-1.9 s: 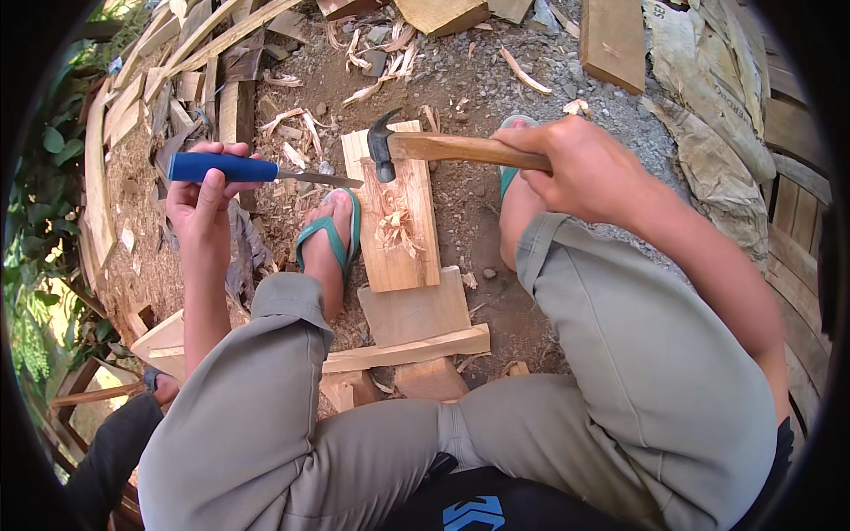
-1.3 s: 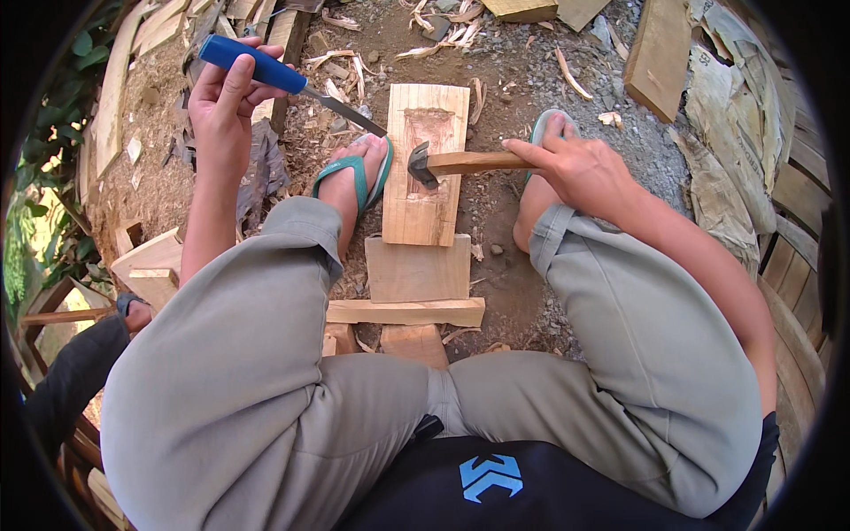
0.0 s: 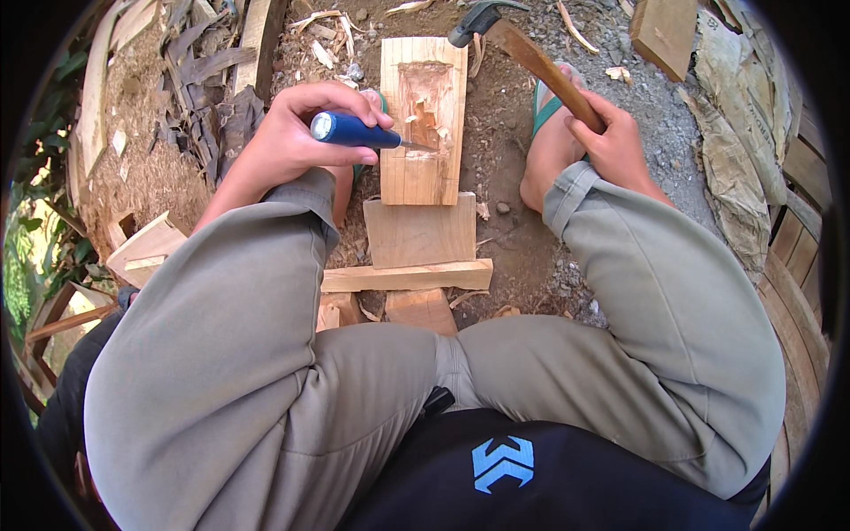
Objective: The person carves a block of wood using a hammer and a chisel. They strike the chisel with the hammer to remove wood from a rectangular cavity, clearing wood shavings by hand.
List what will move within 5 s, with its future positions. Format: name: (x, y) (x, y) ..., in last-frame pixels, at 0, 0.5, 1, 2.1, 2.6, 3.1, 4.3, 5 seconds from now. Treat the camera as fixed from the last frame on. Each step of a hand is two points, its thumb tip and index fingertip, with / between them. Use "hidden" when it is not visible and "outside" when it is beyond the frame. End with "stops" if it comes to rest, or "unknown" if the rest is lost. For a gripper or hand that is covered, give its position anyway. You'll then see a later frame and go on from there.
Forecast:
blue-handled chisel: (376, 137) (382, 142) (388, 151) (394, 158) (393, 172) (405, 204) (455, 157) (435, 93)
claw hammer with wooden handle: (531, 61) (532, 66) (533, 66) (536, 69) (535, 68) (640, 204) (644, 295) (601, 226)
left hand: (370, 164)/(370, 129) (375, 176)/(380, 138) (383, 193)/(396, 152) (389, 201)/(409, 158) (389, 209)/(408, 172) (397, 214)/(428, 206) (445, 181)/(475, 148) (432, 109)/(449, 90)
right hand: (572, 118)/(573, 92) (571, 119)/(569, 94) (571, 120)/(569, 96) (571, 120)/(569, 95) (571, 120)/(570, 96) (703, 307)/(724, 277) (550, 353)/(574, 339) (551, 319)/(565, 312)

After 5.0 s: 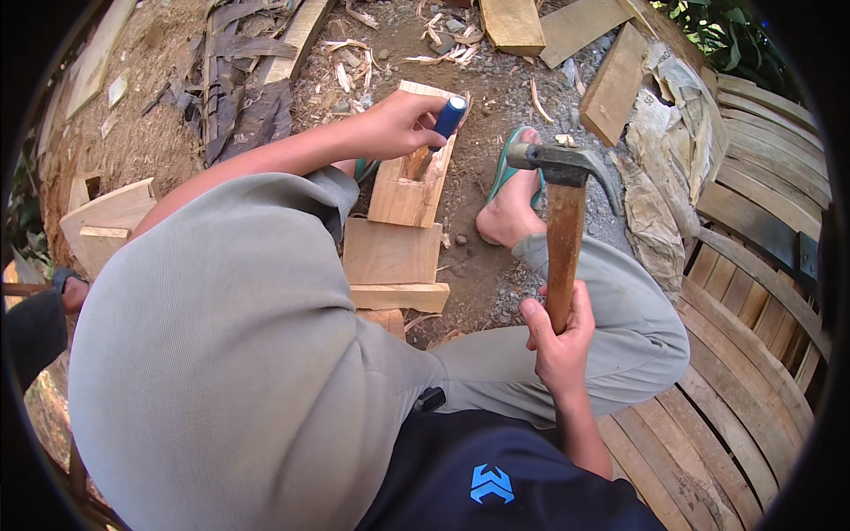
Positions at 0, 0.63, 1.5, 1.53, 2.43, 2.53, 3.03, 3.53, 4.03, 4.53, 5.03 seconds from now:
blue-handled chisel: (441, 131) (439, 157) (443, 169) (446, 170) (453, 174) (443, 176) (437, 133) (442, 127) (439, 139) (439, 152) (445, 186)
claw hammer with wooden handle: (564, 228) (528, 244) (577, 241) (586, 253) (566, 236) (503, 229) (535, 215) (533, 219) (558, 217) (552, 213) (550, 216)
left hand: (436, 143)/(451, 132) (431, 180)/(454, 161) (429, 187)/(455, 171) (432, 188)/(458, 171) (440, 189)/(467, 178) (442, 190)/(466, 179) (435, 142)/(445, 129) (450, 148)/(457, 135) (441, 157)/(453, 142) (439, 176)/(450, 156) (437, 209)/(454, 191)
right hand: (533, 296)/(539, 294) (511, 312)/(519, 293) (536, 311)/(558, 287) (528, 307)/(548, 285) (519, 297)/(538, 268) (516, 293)/(528, 268) (527, 284)/(536, 264) (526, 283)/(531, 269) (537, 283)/(542, 272) (532, 282)/(537, 269) (541, 286)/(548, 272)

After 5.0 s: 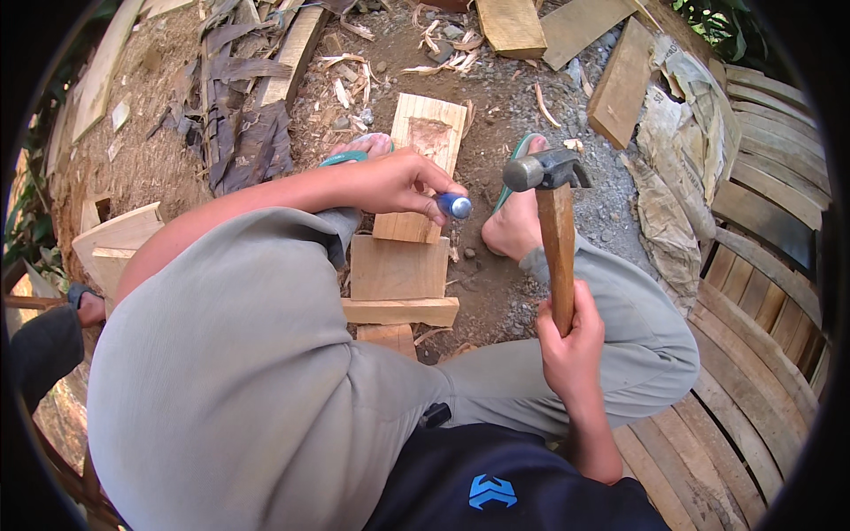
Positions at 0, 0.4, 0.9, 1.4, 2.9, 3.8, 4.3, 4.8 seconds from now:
blue-handled chisel: (448, 203) (459, 189) (455, 188) (459, 175) (448, 164) (440, 167) (400, 134) (437, 157)
claw hammer with wooden handle: (556, 232) (535, 256) (519, 230) (559, 214) (497, 233) (505, 214) (584, 187) (568, 212)
left hand: (440, 227)/(458, 207) (454, 206)/(468, 190) (454, 210)/(468, 193) (457, 197)/(463, 182) (444, 191)/(455, 171) (441, 196)/(452, 175) (406, 143)/(409, 131) (432, 166)/(450, 153)
right hand: (547, 305)/(555, 291) (539, 313)/(547, 296) (538, 295)/(546, 275) (539, 289)/(549, 271) (532, 296)/(540, 270) (536, 278)/(539, 255) (566, 266)/(570, 256) (557, 282)/(560, 277)

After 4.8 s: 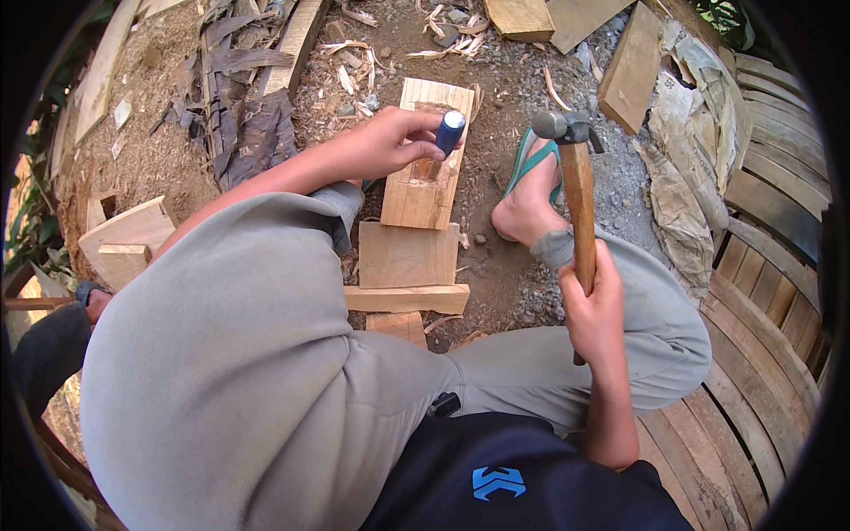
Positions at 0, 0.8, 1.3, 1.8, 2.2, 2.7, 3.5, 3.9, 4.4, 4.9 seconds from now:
blue-handled chisel: (444, 142) (470, 163) (466, 165) (427, 142) (424, 129) (400, 92) (412, 116) (408, 120) (377, 72) (320, 43)
claw hammer with wooden handle: (579, 196) (572, 213) (581, 215) (573, 209) (549, 207) (543, 209) (549, 210) (550, 209) (541, 212) (466, 120)
left hand: (438, 151)/(456, 137) (458, 182)/(477, 159) (458, 183)/(480, 160) (422, 156)/(438, 136) (426, 146)/(435, 126) (415, 104)/(411, 81) (429, 127)/(417, 96) (422, 128)/(412, 101) (386, 55)/(370, 46) (317, 24)/(293, 24)
right hand: (568, 269)/(571, 264) (545, 285)/(555, 266) (548, 285)/(557, 270) (553, 270)/(556, 266) (540, 276)/(543, 271) (537, 273)/(542, 269) (542, 273)/(546, 269) (543, 272)/(547, 268) (541, 271)/(545, 263) (444, 170)/(472, 160)

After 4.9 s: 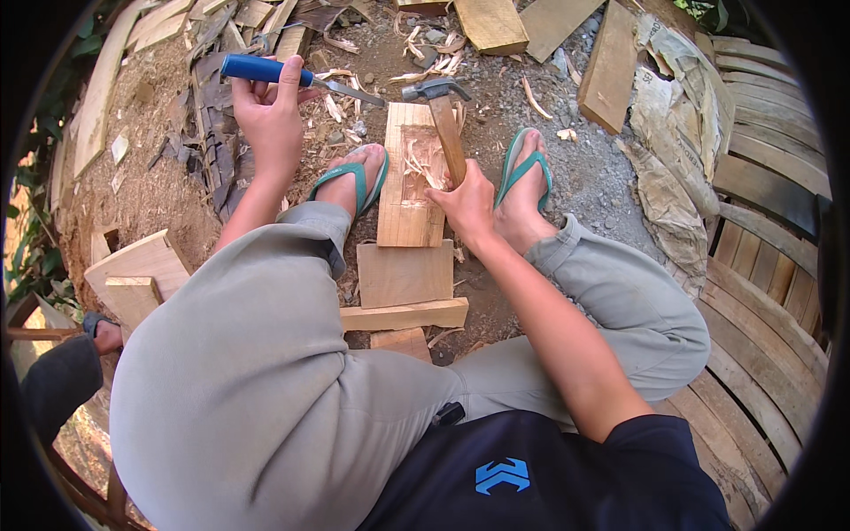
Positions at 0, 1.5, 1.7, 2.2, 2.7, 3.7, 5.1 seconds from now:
blue-handled chisel: (303, 77) (399, 161) (402, 164) (394, 146) (387, 158) (393, 165) (463, 186)
claw hammer with wooden handle: (449, 137) (531, 198) (531, 200) (527, 194) (518, 203) (519, 202) (530, 216)
left hand: (299, 60)/(276, 60) (404, 176)/(410, 155) (407, 183)/(414, 162) (403, 166)/(406, 146) (402, 169)/(391, 154) (406, 179)/(402, 164) (471, 203)/(462, 180)
right hand: (433, 188)/(458, 175) (525, 255)/(529, 235) (525, 256)/(529, 232) (523, 249)/(528, 231) (519, 256)/(526, 226) (522, 255)/(529, 220) (541, 258)/(532, 270)

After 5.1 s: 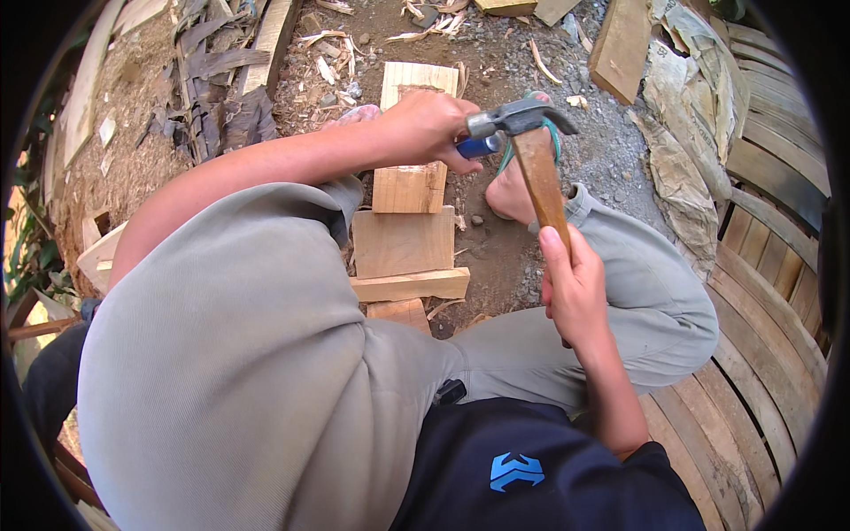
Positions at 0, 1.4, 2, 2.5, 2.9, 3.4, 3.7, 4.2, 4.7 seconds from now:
blue-handled chisel: (469, 149) (398, 103) (310, 37) (318, 39) (321, 43) (340, 49) (333, 53) (350, 43) (347, 44)
claw hammer with wooden handle: (542, 183) (524, 181) (465, 156) (455, 144) (455, 143) (466, 128) (447, 120) (444, 142) (462, 123)
left hand: (477, 167)/(467, 142) (415, 108)/(410, 91) (304, 17)/(287, 19) (315, 19)/(298, 22) (321, 23)/(304, 25) (352, 35)/(334, 32) (344, 42)/(329, 34) (358, 29)/(343, 27) (356, 34)/(341, 27)
right hand: (553, 230)/(542, 242) (534, 223)/(537, 233) (501, 190)/(498, 184) (495, 155)/(488, 156) (494, 152)/(494, 150) (501, 152)/(505, 151) (450, 141)/(464, 164) (449, 156)/(456, 185) (462, 155)/(462, 186)

